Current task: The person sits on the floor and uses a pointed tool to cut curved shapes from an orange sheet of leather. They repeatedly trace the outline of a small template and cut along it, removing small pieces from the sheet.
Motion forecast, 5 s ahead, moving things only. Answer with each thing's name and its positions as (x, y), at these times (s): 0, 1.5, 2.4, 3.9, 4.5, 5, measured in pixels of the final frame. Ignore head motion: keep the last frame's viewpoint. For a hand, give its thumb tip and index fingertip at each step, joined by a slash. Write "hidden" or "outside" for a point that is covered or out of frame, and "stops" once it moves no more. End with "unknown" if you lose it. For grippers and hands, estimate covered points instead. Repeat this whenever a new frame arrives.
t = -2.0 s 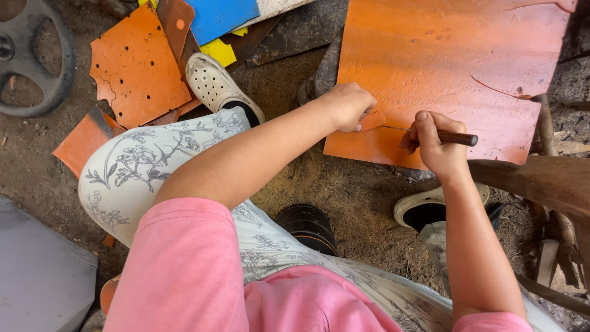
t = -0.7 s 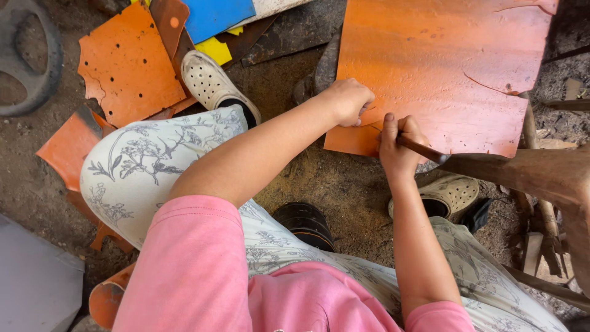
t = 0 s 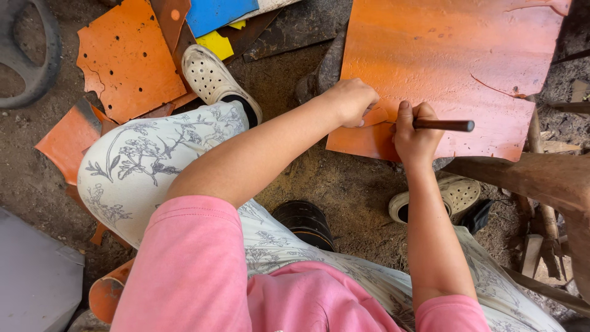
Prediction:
pointed awl with dark wooden handle: (433, 124) (441, 89) (397, 74) (449, 102) (449, 126) (374, 120)
small curved orange template: (374, 116) (365, 109) (360, 108) (385, 91) (385, 91) (376, 97)
large orange leather sheet: (444, 72) (444, 72) (444, 72) (439, 70) (431, 78) (433, 79)
left hand: (360, 125)/(362, 113) (392, 155)/(386, 114) (382, 151)/(377, 128) (335, 132)/(332, 110) (323, 140)/(320, 115) (332, 88)/(326, 71)
right hand: (403, 103)/(407, 124) (404, 64)/(413, 75) (364, 77)/(379, 86) (436, 76)/(440, 76) (446, 86)/(448, 86) (373, 104)/(383, 104)

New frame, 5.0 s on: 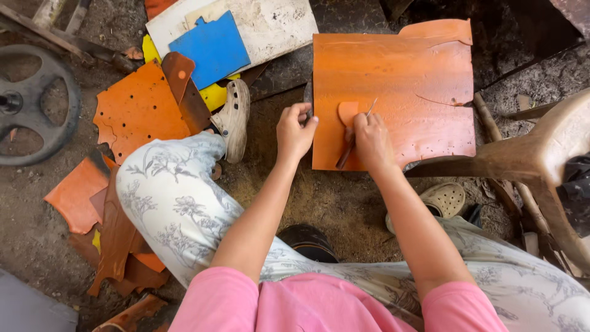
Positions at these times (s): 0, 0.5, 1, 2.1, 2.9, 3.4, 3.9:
pointed awl with dark wooden handle: (354, 140) (378, 111) (384, 120) (371, 131) (373, 129) (381, 121) (381, 123)
small curved orange template: (349, 113) (342, 90) (344, 118) (337, 120) stops
left hand: (315, 118)/(309, 105) (321, 106)/(317, 94) (323, 113)/(335, 111) (318, 117)/(319, 109) (318, 114)/(318, 107) (309, 89)/(308, 78) (297, 121)/(297, 117)
right hand: (351, 127)/(360, 126) (352, 94)/(368, 98) (365, 107)/(381, 108) (356, 120)/(371, 121) (356, 117)/(371, 119) (364, 104)/(379, 111) (365, 105)/(379, 114)

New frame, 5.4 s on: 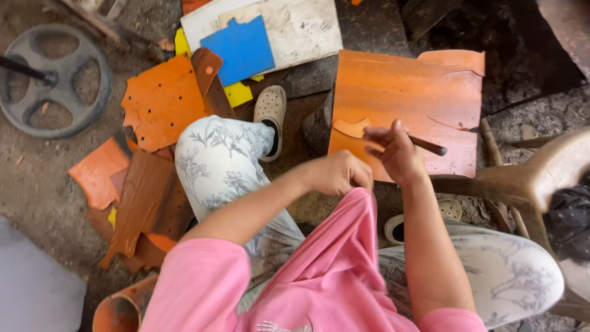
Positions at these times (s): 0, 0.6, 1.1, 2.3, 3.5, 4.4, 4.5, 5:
pointed awl with dark wooden handle: (417, 142) (417, 111) (415, 89) (422, 80) (419, 28) (385, 142) (386, 142) (392, 142)
left hand: (369, 202)/(369, 195) (400, 155)/(397, 136) (406, 101)/(414, 89) (428, 86)/(439, 77) (337, 59)/(333, 51) (348, 56)/(350, 46) (362, 66)/(362, 55) (343, 63)/(340, 50)
right hand: (397, 122)/(385, 134) (411, 90)/(392, 99) (398, 73)/(387, 83) (407, 52)/(395, 71) (400, 8)/(399, 19) (396, 131)/(392, 129) (396, 133)/(391, 127) (386, 134)/(390, 125)

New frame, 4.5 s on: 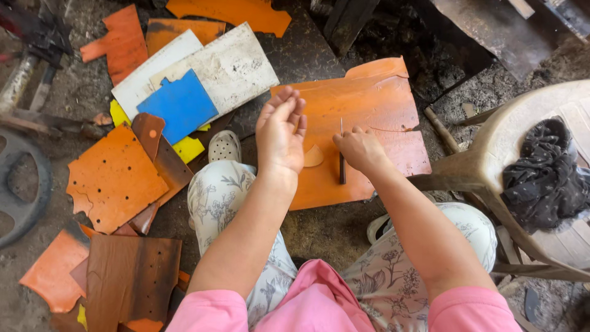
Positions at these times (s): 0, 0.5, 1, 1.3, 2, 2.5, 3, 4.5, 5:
pointed awl with dark wooden handle: (342, 159) (348, 158) (364, 107) (357, 109) (345, 132) (329, 142) (322, 145) (356, 147) (352, 146)
small curved orange template: (313, 158) (313, 158) (313, 158) (311, 157) (307, 164) (305, 168) (300, 167) (310, 163) (311, 161)
left hand: (288, 101)/(286, 90) (271, 102)/(265, 90) (256, 119)/(253, 111) (312, 166)/(305, 153) (336, 192)/(320, 167) (330, 195)/(320, 168) (330, 197)/(318, 172) (321, 183)/(320, 167) (312, 177)/(319, 167)
right hand: (349, 149)/(343, 143) (340, 152)/(341, 142) (362, 106)/(356, 91) (347, 108)/(345, 109) (328, 135)/(330, 132) (316, 146)/(319, 144) (306, 149)/(310, 151) (341, 141)/(345, 146) (339, 141)/(343, 148)

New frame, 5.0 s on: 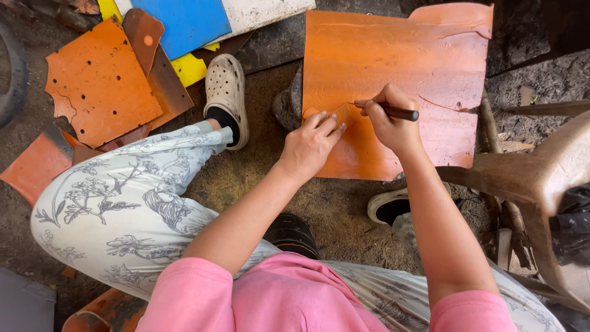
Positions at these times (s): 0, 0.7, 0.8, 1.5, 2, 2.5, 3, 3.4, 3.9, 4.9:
pointed awl with dark wooden handle: (387, 110) (387, 130) (386, 130) (334, 145) (337, 146) (335, 148) (330, 150) (331, 152) (344, 150) (399, 134)
left hand: (329, 135)/(340, 125) (336, 124)/(339, 121) (336, 119)/(339, 118) (337, 112)/(336, 105) (329, 115)/(329, 110) (330, 121)/(331, 113) (329, 123)/(334, 116) (329, 125)/(341, 110) (328, 127)/(327, 117) (334, 127)/(330, 113)
right hand: (373, 100)/(375, 109) (375, 120)/(377, 127) (375, 119)/(377, 127) (320, 128)/(323, 133) (321, 130)/(323, 131) (320, 131)/(321, 133) (315, 132)/(319, 137) (315, 135)/(318, 138) (329, 135)/(332, 141) (385, 123)/(388, 130)

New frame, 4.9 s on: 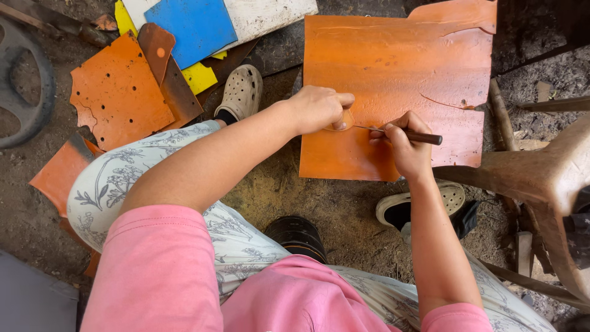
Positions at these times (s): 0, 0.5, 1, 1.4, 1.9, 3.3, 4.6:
pointed awl with dark wooden handle: (406, 135) (400, 139) (409, 127) (398, 121) (355, 103) (373, 110) (371, 94)
small curved orange template: (338, 124) (339, 126) (341, 124) (333, 116) (324, 95) (334, 110) (335, 116)
left hand: (339, 129)/(335, 116) (339, 130)/(335, 116) (341, 131)/(334, 121) (322, 85)/(332, 70) (315, 89)/(296, 88) (320, 107)/(307, 103) (354, 141)/(348, 123)
right hand: (391, 124)/(394, 131) (384, 130)/(384, 137) (392, 118)/(395, 126) (381, 107)/(379, 104) (337, 99)/(340, 96) (356, 108)/(364, 102) (356, 80)/(352, 90)

